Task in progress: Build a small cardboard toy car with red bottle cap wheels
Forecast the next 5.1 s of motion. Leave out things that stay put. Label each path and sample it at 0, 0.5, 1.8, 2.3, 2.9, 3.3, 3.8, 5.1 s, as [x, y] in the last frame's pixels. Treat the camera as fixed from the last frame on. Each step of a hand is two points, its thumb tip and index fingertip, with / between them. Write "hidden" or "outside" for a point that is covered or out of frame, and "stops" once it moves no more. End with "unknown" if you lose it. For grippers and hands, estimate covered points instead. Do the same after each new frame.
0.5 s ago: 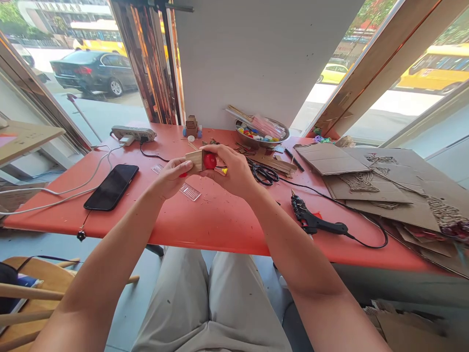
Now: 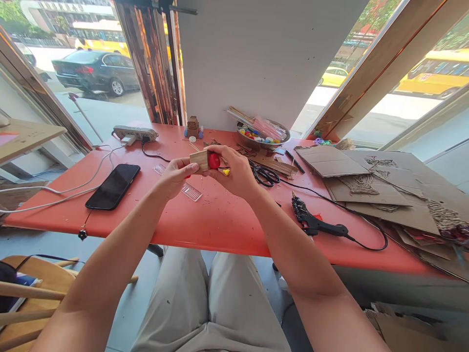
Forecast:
small cardboard toy car with red bottle cap wheels: [202, 161] [201, 159] [212, 181] stops
left hand: [200, 163]/[201, 170] [206, 166]/[198, 162] [205, 184]/[206, 187] [202, 184]/[202, 188] [205, 180]/[205, 182] stops
right hand: [197, 171]/[197, 151] [205, 173]/[197, 147] [213, 188]/[203, 177] [214, 187]/[200, 175] [212, 188]/[202, 175] [212, 188]/[203, 177] stops

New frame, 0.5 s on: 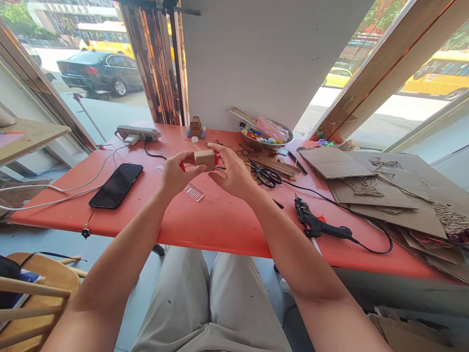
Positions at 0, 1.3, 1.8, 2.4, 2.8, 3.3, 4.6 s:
small cardboard toy car with red bottle cap wheels: [204, 159] [214, 181] stops
left hand: [208, 166]/[200, 162] [207, 185]/[208, 187] [204, 184]/[204, 188] [207, 180]/[207, 182] stops
right hand: [207, 173]/[199, 147] [215, 188]/[205, 177] [216, 187]/[203, 175] [214, 188]/[204, 175] [214, 189]/[205, 177] stops

